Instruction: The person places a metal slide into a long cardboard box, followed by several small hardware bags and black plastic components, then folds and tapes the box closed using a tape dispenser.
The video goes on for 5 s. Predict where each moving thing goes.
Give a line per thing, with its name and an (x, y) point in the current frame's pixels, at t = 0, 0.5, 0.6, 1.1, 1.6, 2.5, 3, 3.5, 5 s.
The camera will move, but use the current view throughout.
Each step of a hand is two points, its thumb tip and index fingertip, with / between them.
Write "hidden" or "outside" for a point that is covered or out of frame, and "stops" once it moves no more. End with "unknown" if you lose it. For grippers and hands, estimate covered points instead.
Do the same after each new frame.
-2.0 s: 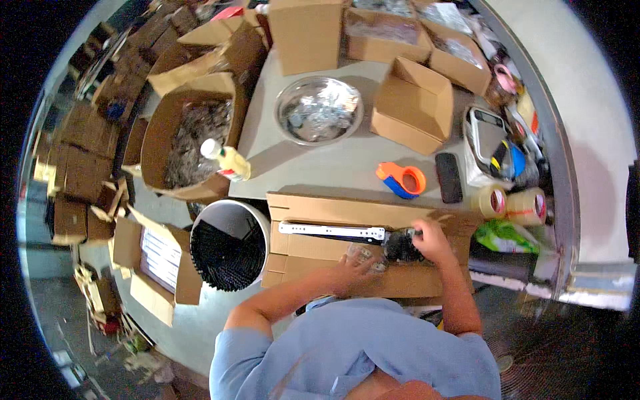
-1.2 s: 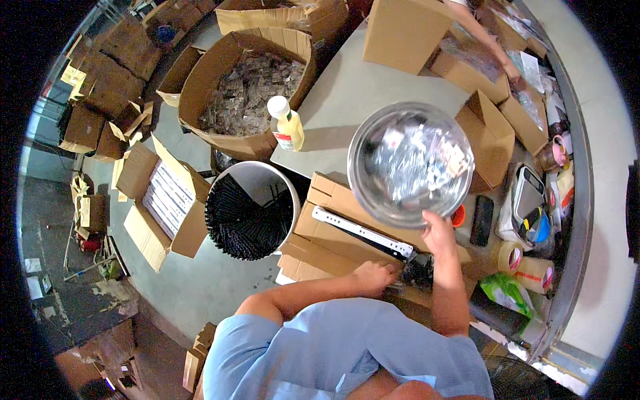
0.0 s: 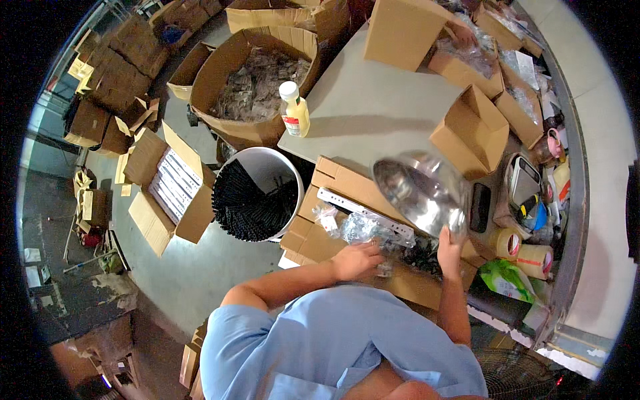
steel bowl: (422, 194) (399, 121) stops
bunch of clear hardware bags: (368, 231) (364, 234) (357, 231) (359, 228) (349, 225) (378, 236) (378, 236) hidden hidden
long cardboard box: (385, 243) (385, 243) (385, 243) (385, 243) (385, 243) (394, 247) (394, 246) (405, 248) (399, 249)
orange and blue tape dispenser: (446, 193) (446, 193) (446, 193) (446, 193) (446, 193) (446, 193) (446, 193) (446, 193) (452, 280)
left hand: (374, 272)/(377, 263) (341, 246)/(343, 242) (326, 223)/(327, 222) (324, 205)/(327, 206) (308, 197)/(312, 200) (334, 266)/(363, 239) (355, 236)/(373, 206) (376, 254)/(395, 226) (419, 281)/(438, 270)
right hand: (441, 228)/(439, 228) (404, 180)/(409, 176) (379, 221)/(382, 206) (387, 233)/(389, 230) (363, 220)/(364, 217) (421, 233)/(439, 215) (410, 271)/(425, 249) (412, 247)/(425, 234) (453, 281)/(456, 268)

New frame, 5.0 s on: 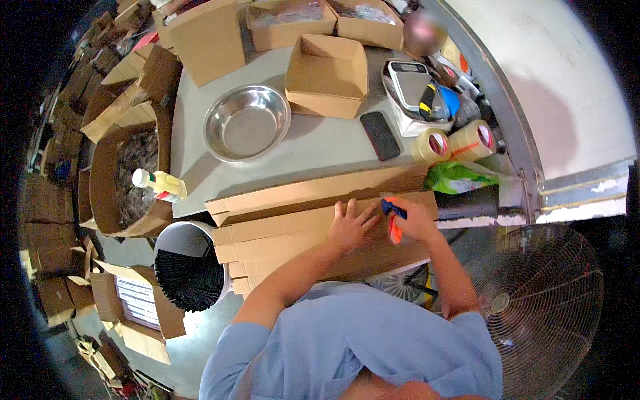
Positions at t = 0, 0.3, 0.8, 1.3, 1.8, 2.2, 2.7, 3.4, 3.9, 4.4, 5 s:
long cardboard box: (328, 226) (334, 222) (328, 228) (302, 235) (294, 236) (294, 236) (300, 236) (308, 233) (315, 229) (285, 239) (289, 250)
orange and blue tape dispenser: (394, 220) (389, 254) (383, 286) (275, 236) (305, 301) (272, 229) (281, 254) (296, 270) (324, 252) (346, 250) (346, 250)
left hand: (368, 239)/(378, 217) (375, 237)/(377, 214) (379, 226)/(391, 204) (271, 254)/(272, 230) (274, 252)/(274, 227) (273, 254)/(275, 230) (282, 251)/(279, 213) (284, 254)/(287, 210) (298, 249)/(279, 213) (246, 258)/(220, 262) (260, 252)/(250, 259)
right hand: (396, 219)/(392, 205) (392, 251)/(389, 237) (382, 280)/(380, 268) (278, 223)/(281, 209) (305, 286)/(309, 280) (283, 238)/(281, 207) (283, 252)/(285, 230) (302, 283)/(302, 261) (322, 265)/(323, 249) (287, 228)/(274, 217) (247, 248)/(243, 242)

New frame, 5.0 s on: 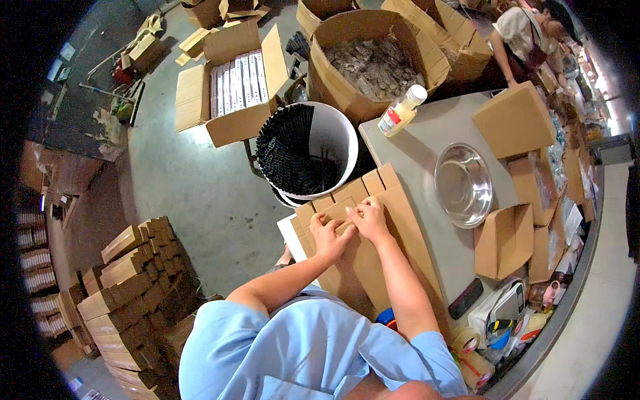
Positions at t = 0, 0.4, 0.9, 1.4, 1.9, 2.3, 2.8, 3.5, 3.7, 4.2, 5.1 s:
long cardboard box: (366, 262) (366, 264) (376, 268) (372, 279) (375, 279) (378, 280) (381, 278) (375, 302) (371, 292) (377, 297) (370, 296)
orange and blue tape dispenser: (387, 319) (387, 319) (398, 318) (360, 241) (359, 247) (364, 252) (408, 308) (412, 344) stops
left hand: (348, 228)/(337, 218) (354, 225)/(346, 215) (353, 226)/(348, 219) (352, 220)/(346, 213) (351, 213)/(347, 218) (348, 212)/(344, 211) (351, 223)/(346, 207) (325, 259)/(346, 246) (371, 262)/(385, 254) (391, 310)/(406, 307) (391, 314)/(411, 306)
right hand: (349, 213)/(352, 207) (360, 195)/(362, 201) (389, 317)/(403, 308) (363, 264)/(379, 240) (372, 269)/(376, 242) (374, 270)/(376, 243) (397, 320)/(399, 295) (397, 347)/(412, 350) (379, 322)/(401, 331) (380, 307)/(394, 313) (387, 316)/(391, 319)

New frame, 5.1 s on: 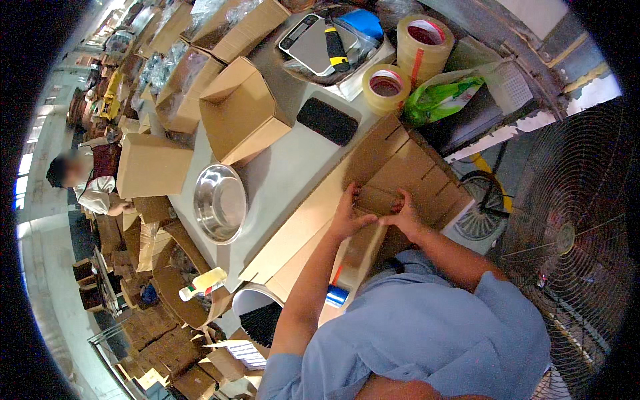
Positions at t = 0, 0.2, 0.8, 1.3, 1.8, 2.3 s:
long cardboard box: (355, 252) (355, 256) (341, 275) (352, 271) (342, 256) (343, 262)
orange and blue tape dispenser: (339, 287) (339, 287) (345, 273) (380, 198) (413, 182) (414, 195)
left hand: (375, 215)/(361, 189) (373, 217)/(367, 210) (369, 211)/(365, 217) (375, 218)/(373, 214) (398, 231)/(385, 208) (349, 302)/(339, 277)
right hand: (381, 214)/(388, 200) (376, 233)/(375, 221) (360, 263)/(355, 258) (383, 194)/(389, 176) (417, 202)/(422, 187) (393, 237)/(393, 224)

